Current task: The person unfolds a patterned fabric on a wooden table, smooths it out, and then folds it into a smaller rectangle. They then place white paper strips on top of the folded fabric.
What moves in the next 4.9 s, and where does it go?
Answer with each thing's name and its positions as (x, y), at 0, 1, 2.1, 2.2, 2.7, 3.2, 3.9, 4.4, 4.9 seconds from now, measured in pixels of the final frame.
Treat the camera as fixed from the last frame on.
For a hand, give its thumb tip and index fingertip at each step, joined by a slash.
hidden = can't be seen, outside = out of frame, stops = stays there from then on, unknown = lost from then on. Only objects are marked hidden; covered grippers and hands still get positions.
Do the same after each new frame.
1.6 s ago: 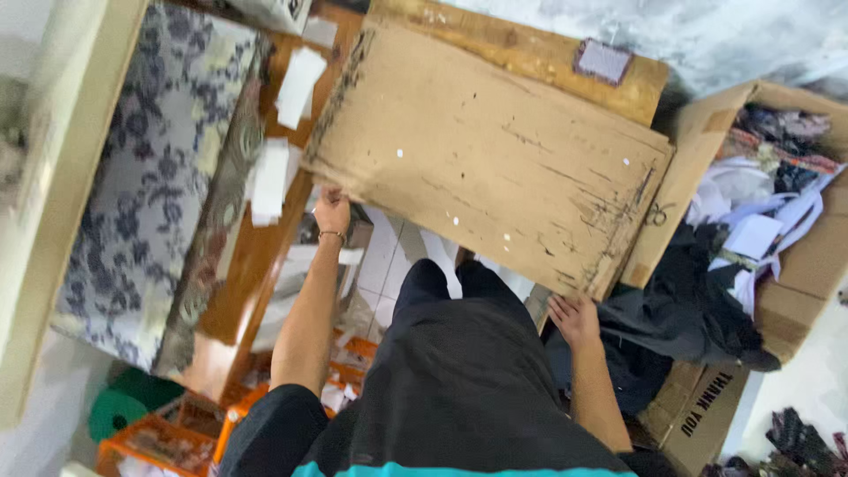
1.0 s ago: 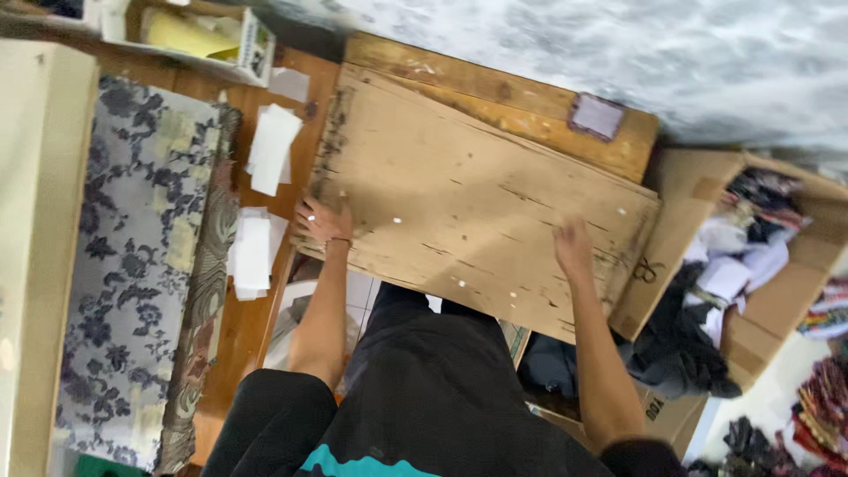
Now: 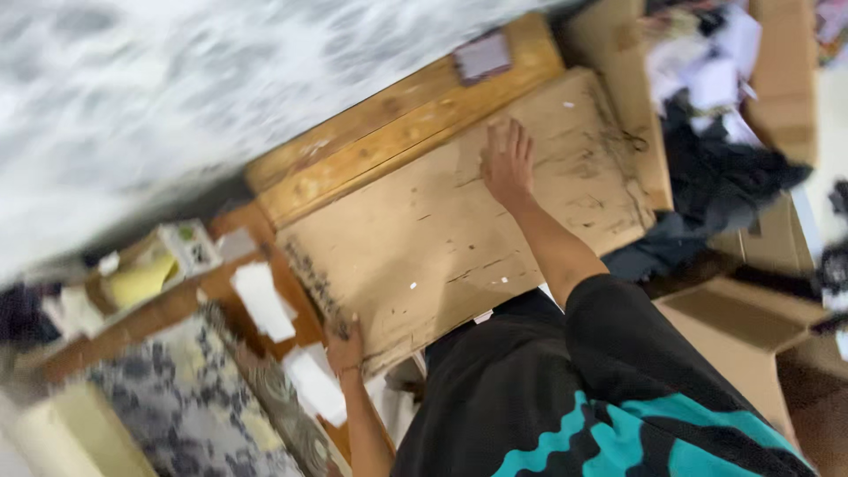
flat worn cardboard sheet: (464, 219) outside stops
brown fabric bundle with white swirls: hidden outside outside outside (831, 227) (797, 265) (750, 237) (713, 204) (758, 202)
left hand: (357, 315)/(327, 316) (589, 247)/(569, 222) (606, 218)/(590, 202) (642, 212)/(628, 197) (785, 181)/(778, 196) (742, 221)/(737, 236) (721, 229)/(716, 239) (679, 185)/(679, 192) (726, 184)/(715, 188)
right hand: (482, 166)/(493, 131) (817, 220)/(828, 218) outside outside (751, 242)/(762, 219) (745, 272)/(756, 249) (750, 256)/(771, 246) (783, 271)/(821, 280) (802, 266)/outside

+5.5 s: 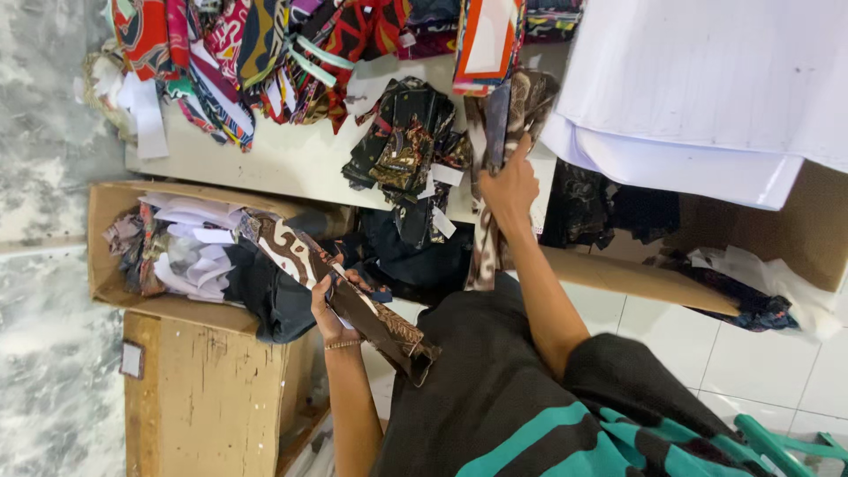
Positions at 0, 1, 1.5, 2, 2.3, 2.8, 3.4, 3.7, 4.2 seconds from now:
brown fabric bundle with white swirls: (338, 289) (309, 357) (318, 317) (323, 302) (341, 303) (384, 282) hidden hidden hidden
wide brown and blue batik bundle: (501, 166) (292, 353) (287, 356) (282, 338) (304, 339) (371, 329) (420, 331) (332, 383) (354, 347)
brown batik bundle with red tie: (477, 139) (477, 139) (477, 139) (491, 163) (491, 177) (591, 213) (446, 341) (340, 359) (380, 325)
left hand: (324, 276)/(340, 263) (271, 349)/(307, 334) (299, 362)/(338, 344) (305, 362)/(341, 347) (318, 370)/(359, 347) (348, 333)/(394, 291) (384, 305)/(399, 282) (316, 358)/(347, 329) (370, 313)/(389, 311)
right hand: (488, 173)/(532, 133) (291, 370)/(311, 294) (339, 373)/(326, 318) (481, 206)/(511, 179) (486, 204)/(503, 195) (617, 279)/(600, 248) (494, 379)/(465, 306) (361, 399)/(348, 340) (357, 369)/(389, 308)

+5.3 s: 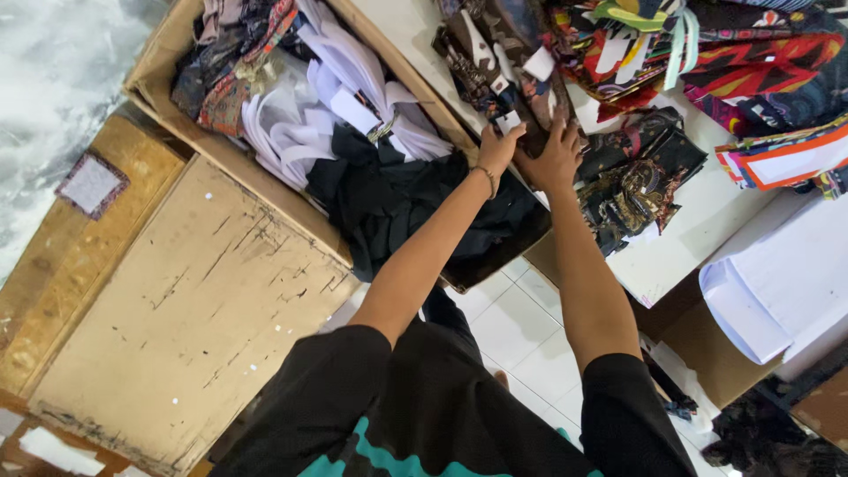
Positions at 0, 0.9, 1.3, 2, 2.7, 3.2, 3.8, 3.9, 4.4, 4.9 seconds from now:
brown fabric bundle with white swirls: (484, 86) (482, 83) (486, 78) (508, 80) (514, 85) (574, 136) (335, 396) (308, 417) outside outside
wide brown and blue batik bundle: (510, 80) (509, 75) (512, 62) (487, 79) stops
navy floral fabric tie strip: hidden hidden hidden hidden hidden hidden (338, 402) (315, 424) outside outside
left hand: (525, 125)/(491, 122) (529, 107)/(484, 123) (533, 99)/(495, 111) (505, 194)/(498, 181) (416, 236)/(406, 226) (410, 241)/(397, 233) (286, 402)/(341, 377) (261, 421)/(313, 392) outside outside
right hand: (513, 153)/(563, 114) (506, 157)/(554, 111) (525, 145)/(560, 94) (521, 133)/(533, 96) (532, 127)/(543, 102) (595, 155)/(601, 151) (372, 418)/(356, 393) (350, 446)/(333, 419) outside outside

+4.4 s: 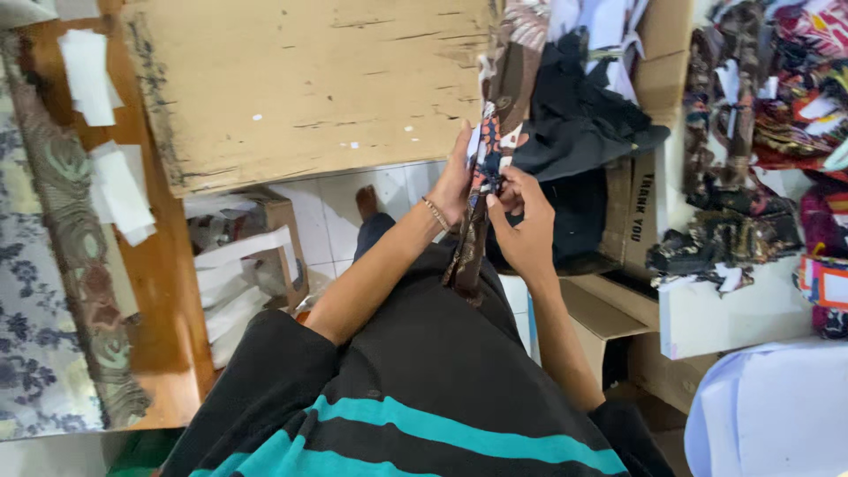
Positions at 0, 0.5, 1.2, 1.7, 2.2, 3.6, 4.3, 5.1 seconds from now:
brown fabric bundle with white swirls: (490, 159) (440, 139) (432, 100) (475, 97) (465, 95) (433, 103) (434, 100) (412, 116)
navy floral fabric tie strip: (488, 170) (445, 158) (433, 108) (479, 97) (470, 92) (437, 105) (438, 101) (408, 119)
left hand: (464, 123)/(525, 141) (419, 116)/(459, 139) (428, 92)/(441, 119) (466, 92)/(468, 122) (468, 83)/(469, 113) (426, 106)/(435, 108) (431, 110)/(431, 95) (412, 131)/(401, 123)
right hand: (492, 199)/(505, 172) (457, 142)/(454, 123) (479, 100)/(449, 93) (476, 101)/(486, 111) (469, 97)/(471, 106) (446, 121)/(446, 107) (439, 102)/(448, 102) (410, 120)/(418, 119)

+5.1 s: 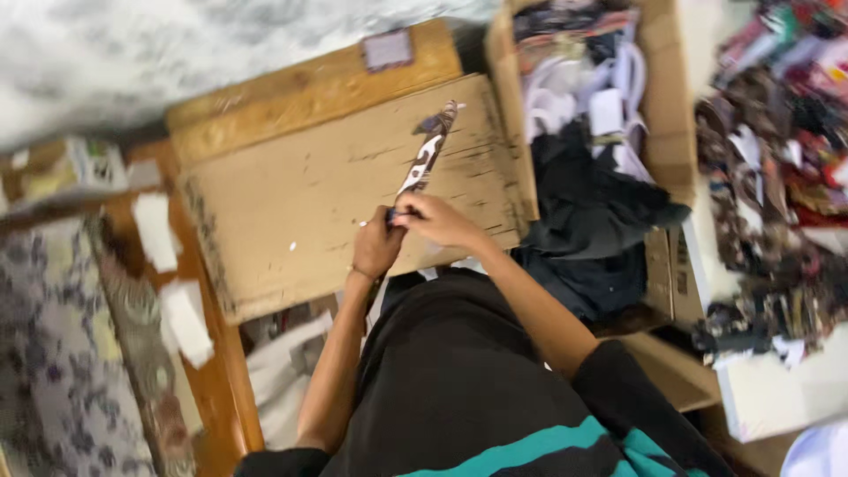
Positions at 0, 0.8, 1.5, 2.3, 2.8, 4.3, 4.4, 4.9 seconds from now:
brown fabric bundle with white swirls: (400, 212) (398, 214) (398, 224) (418, 231) (416, 229) (412, 225) stops
navy floral fabric tie strip: (396, 216) (415, 209) (419, 222) (423, 236) (416, 235) (411, 232) stops
left hand: (403, 224)/(392, 215) (391, 220)/(386, 201) (406, 224)/(402, 214) (420, 235)/(403, 225) (419, 231)/(402, 224) stops
right hand: (396, 221)/(405, 218) (411, 217)/(415, 222) (386, 228)/(373, 220) (538, 183)/(538, 178) (558, 161)/(559, 159) (548, 158)/(550, 159) (549, 156)/(551, 157) (538, 163)/(546, 168)

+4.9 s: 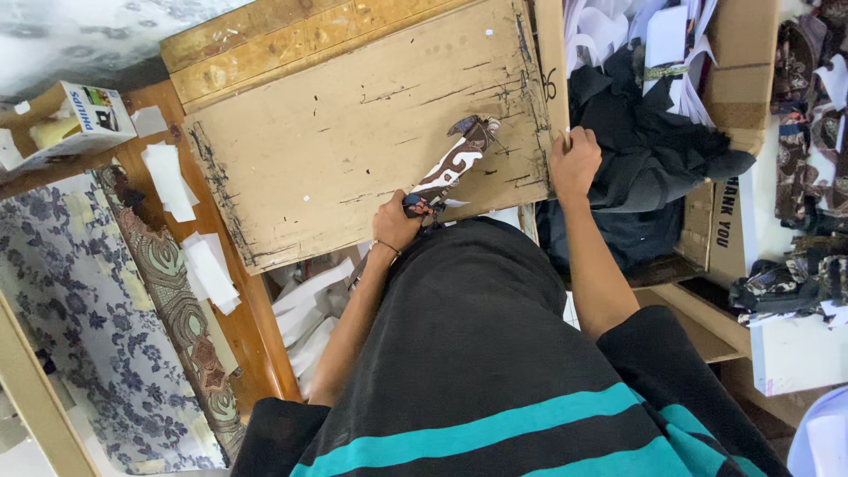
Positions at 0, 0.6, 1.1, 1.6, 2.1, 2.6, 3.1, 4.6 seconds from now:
brown fabric bundle with white swirls: (419, 203) (401, 180) (398, 190) (414, 216) (407, 228) (395, 211) (382, 187) (430, 169)
navy floral fabric tie strip: (419, 205) (401, 182) (413, 190) (421, 236) (411, 243) (436, 298) (485, 182) (485, 182)
left hand: (425, 209)/(408, 204) (416, 188)/(405, 185) (401, 192)/(408, 194) (394, 206)/(444, 222) (385, 200)/(427, 228) (366, 194)/(410, 214) (380, 172)/(396, 189) (436, 223)/(410, 207)
right hand: (560, 135)/(570, 140) (549, 146)/(579, 121) (432, 218)/(429, 221) (433, 281)/(429, 287) (425, 310)/(428, 307) (458, 300)/(470, 296) (596, 152)/(608, 140) (429, 180)/(429, 174)

